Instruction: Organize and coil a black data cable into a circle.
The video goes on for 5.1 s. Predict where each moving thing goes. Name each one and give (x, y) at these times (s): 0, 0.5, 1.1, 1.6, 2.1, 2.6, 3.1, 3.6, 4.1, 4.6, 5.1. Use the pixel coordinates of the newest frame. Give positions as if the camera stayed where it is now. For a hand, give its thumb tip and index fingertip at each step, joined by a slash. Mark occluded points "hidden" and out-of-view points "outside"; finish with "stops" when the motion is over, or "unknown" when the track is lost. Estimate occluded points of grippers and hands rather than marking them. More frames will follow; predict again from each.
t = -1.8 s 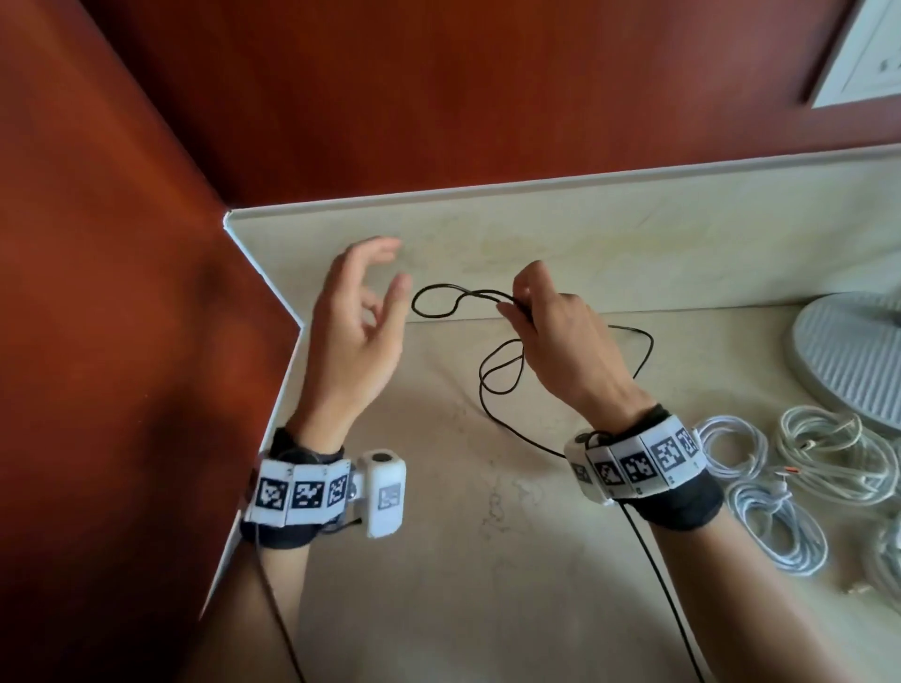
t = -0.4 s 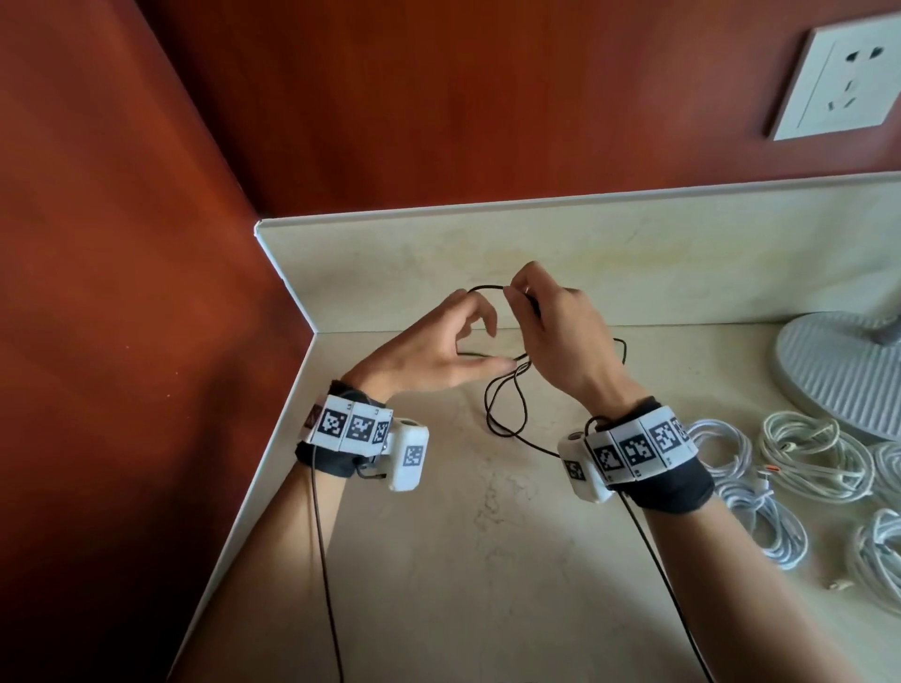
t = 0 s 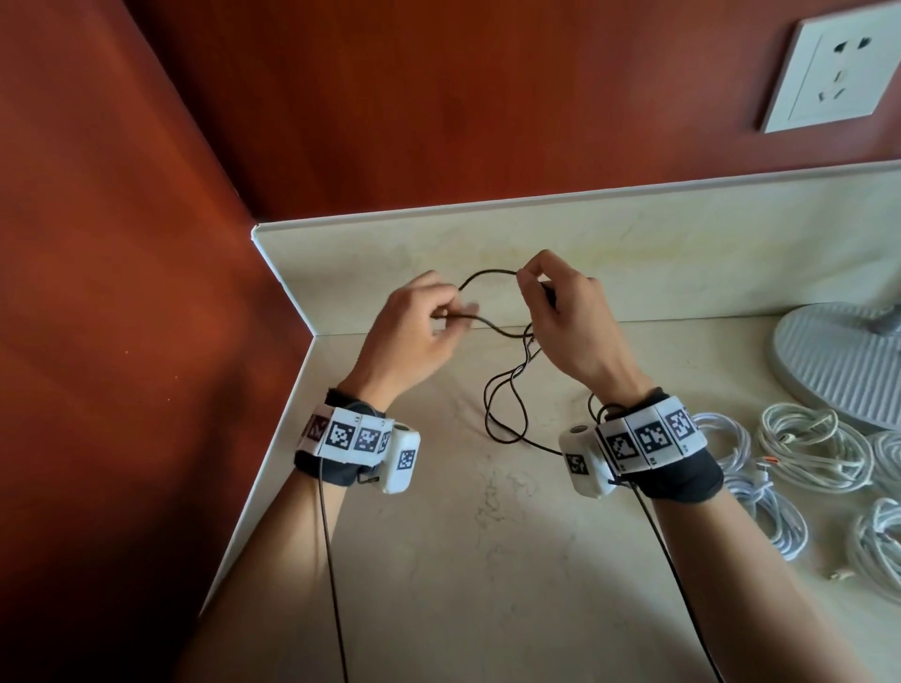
black data cable: (504, 332) (489, 304) (506, 302) (482, 284) (469, 289) (469, 293) (455, 288) (485, 303) (475, 322) (470, 296) (450, 304)
left hand: (465, 303)/(451, 326) (459, 279)/(470, 274) (474, 304)/(479, 298) (462, 271)/(452, 244) (429, 273)/(429, 266) (451, 248)/(435, 280) (450, 261)/(439, 297) (484, 264)/(460, 295) (437, 254)/(445, 263) (429, 242)/(411, 232) (412, 252)/(403, 237)
right hand: (525, 272)/(531, 291) (506, 284)/(508, 300) (536, 266)/(531, 274) (516, 284)/(505, 296) (501, 281)/(508, 285) (487, 298)/(486, 303) (485, 305)/(464, 288) (490, 325)/(497, 328) (496, 340)/(503, 348) (514, 322)/(488, 303) (476, 322)/(467, 315)

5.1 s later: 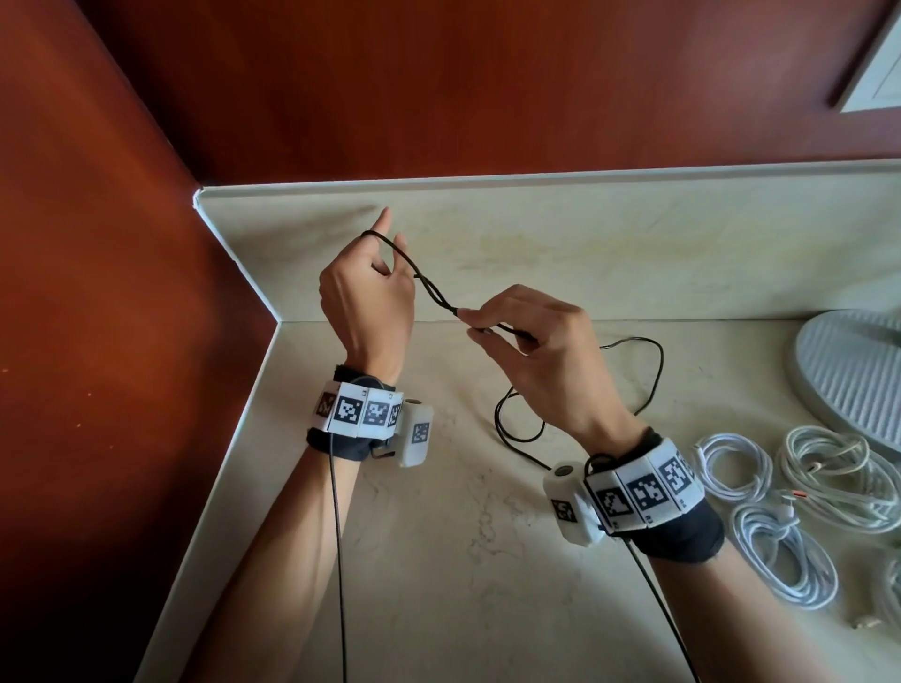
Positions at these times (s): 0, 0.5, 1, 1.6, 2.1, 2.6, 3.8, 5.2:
black data cable: (445, 303) (487, 291) (497, 270) (484, 273) (521, 271) (538, 264) (464, 301) (456, 314)
left hand: (400, 235)/(388, 214) (440, 238)/(420, 199) (449, 242)/(438, 196) (447, 239)/(435, 190) (470, 243)/(457, 192) (477, 253)/(471, 202) (398, 205)/(451, 204) (464, 256)/(476, 208)
right hand: (478, 329)/(467, 319) (473, 311)/(485, 345) (515, 286)/(513, 272) (507, 312)/(463, 305) (506, 277)/(533, 261) (539, 280)/(542, 267) (477, 309)/(499, 321) (475, 310)/(472, 330)

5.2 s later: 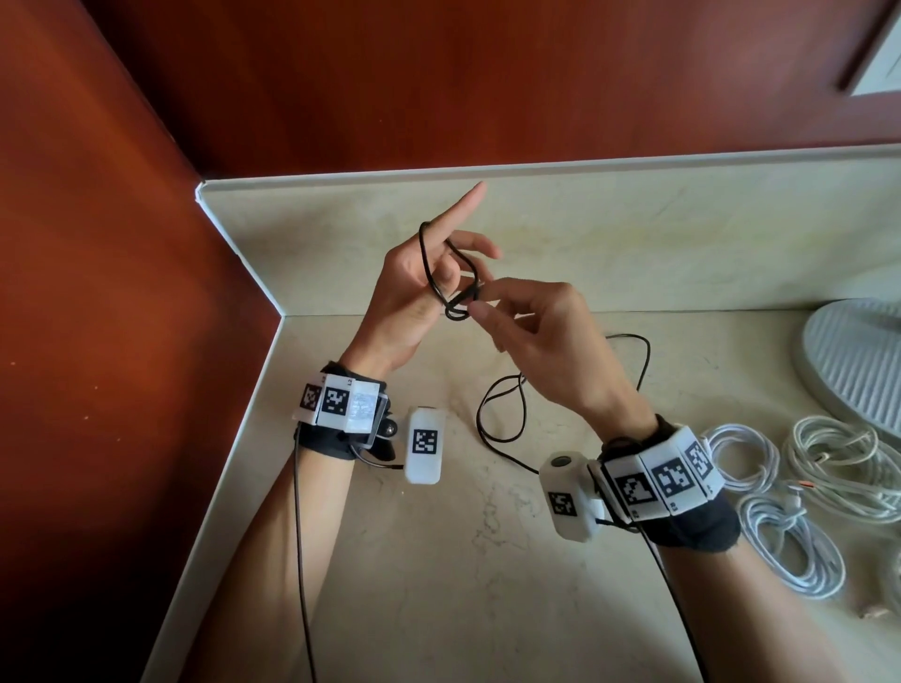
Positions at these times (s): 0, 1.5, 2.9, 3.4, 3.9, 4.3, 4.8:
black data cable: (459, 306) (469, 328) (480, 290) (469, 298) (462, 305) (460, 313) (458, 302)
left hand: (466, 246)/(479, 198) (504, 271)/(481, 214) (456, 237)/(476, 197) (467, 244)/(477, 197) (484, 247)/(475, 194) (471, 223)/(453, 188) (457, 218)/(445, 168)
right hand: (479, 301)/(475, 321) (491, 313)/(491, 348) (508, 271)/(517, 294) (493, 274)/(484, 267) (477, 288)/(507, 304) (471, 307)/(483, 308) (467, 308)/(464, 313)

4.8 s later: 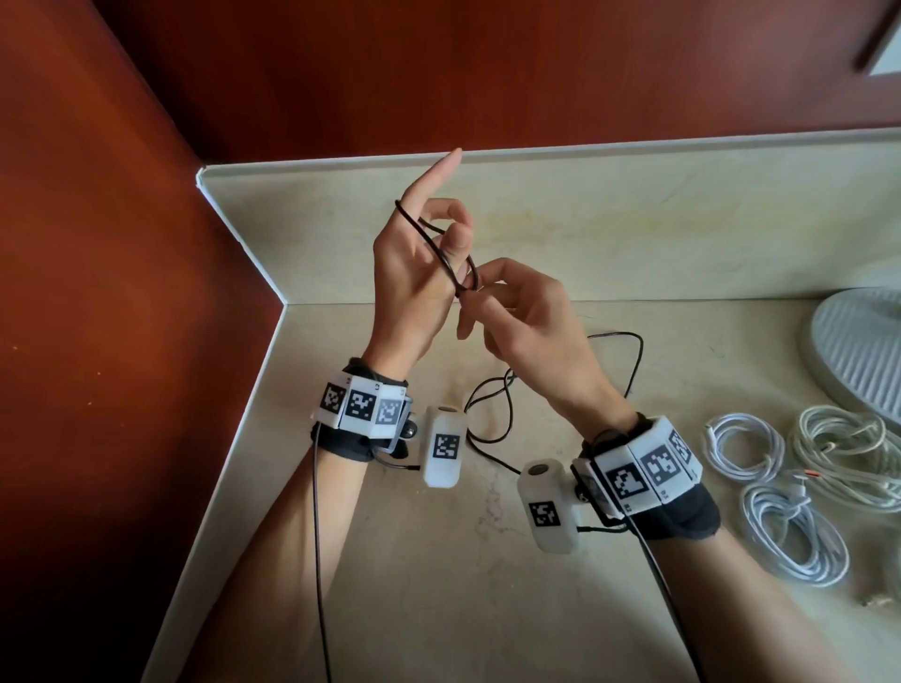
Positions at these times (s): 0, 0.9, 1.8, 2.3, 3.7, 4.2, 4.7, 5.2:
black data cable: (462, 289) (496, 282) (494, 277) (494, 286) (505, 272) (495, 271) (495, 282) (491, 298)
left hand: (462, 200)/(449, 151) (448, 206)/(467, 177) (465, 216)/(476, 202) (439, 216)/(479, 212) (426, 201)/(487, 209) (495, 237)/(504, 219) (512, 257)/(513, 217) (479, 276)/(492, 224)
right hand: (471, 295)/(468, 300) (504, 301)/(494, 293) (523, 295)/(508, 281) (535, 307)/(510, 317) (501, 291)/(500, 319) (525, 257)/(506, 274) (515, 260)/(501, 259) (441, 301)/(471, 301)

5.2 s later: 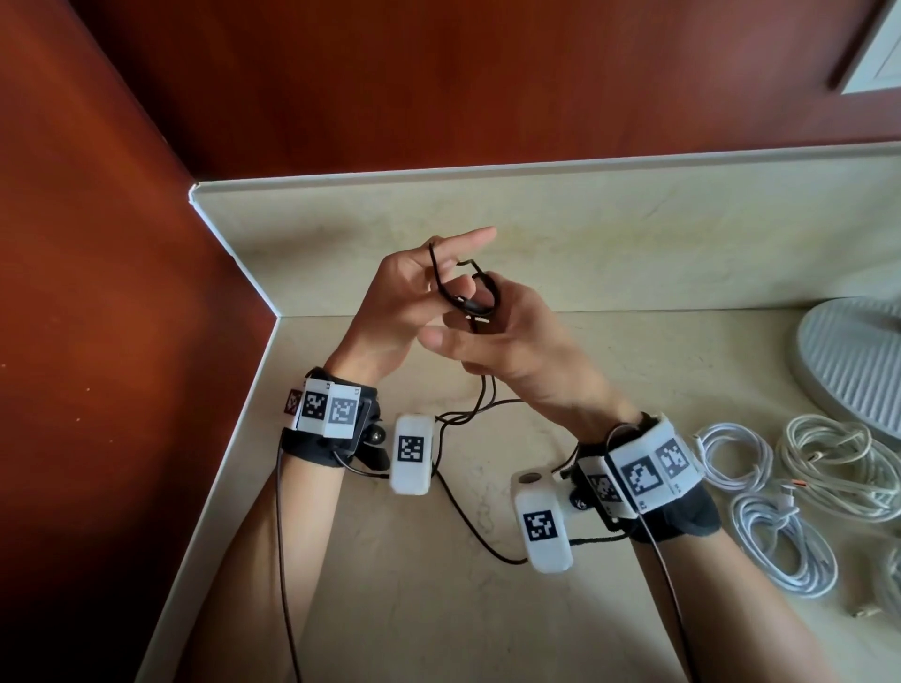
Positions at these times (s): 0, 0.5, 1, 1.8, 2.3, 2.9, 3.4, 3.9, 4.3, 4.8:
black data cable: (479, 311) (482, 282) (466, 302) (488, 296) (497, 285) (479, 284) (490, 281) (483, 287) (474, 294) (422, 304)
left hand: (467, 290)/(480, 239) (461, 264)/(473, 220) (481, 257)/(475, 229) (505, 256)/(479, 216) (495, 252)/(470, 222) (474, 252)/(457, 230) (468, 238)/(461, 236) (433, 222)/(452, 223) (401, 219)/(456, 231) (403, 217)/(465, 250)
right hand: (427, 315)/(458, 315) (459, 271)/(454, 308) (490, 277)/(460, 321) (515, 259)/(499, 275) (519, 254)/(530, 272) (506, 258)/(507, 268) (534, 253)/(534, 253) (525, 249)/(513, 241) (515, 252)/(502, 233) (443, 327)/(434, 310)

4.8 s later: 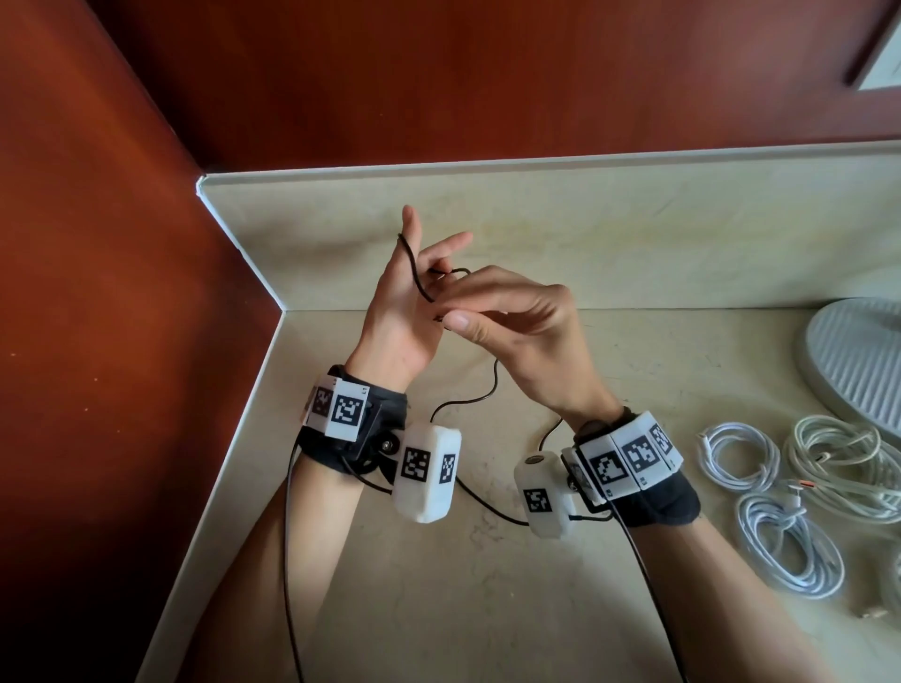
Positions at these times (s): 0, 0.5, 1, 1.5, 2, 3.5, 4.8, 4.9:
black data cable: (429, 299) (446, 297) (507, 280) (490, 272) (499, 275) (448, 282) (500, 277) (509, 273)
left hand: (411, 211)/(473, 245) (416, 205)/(486, 240) (452, 217)/(526, 261) (406, 207)/(490, 247) (480, 233)/(521, 251) (485, 283)/(443, 261) (438, 244)/(461, 231) (426, 235)/(446, 211)
right hand: (450, 321)/(441, 304) (450, 314)/(460, 297) (521, 288)/(525, 275) (489, 282)/(478, 261) (495, 284)/(522, 274) (482, 306)/(476, 330) (571, 292)/(550, 301) (586, 293)/(564, 300)

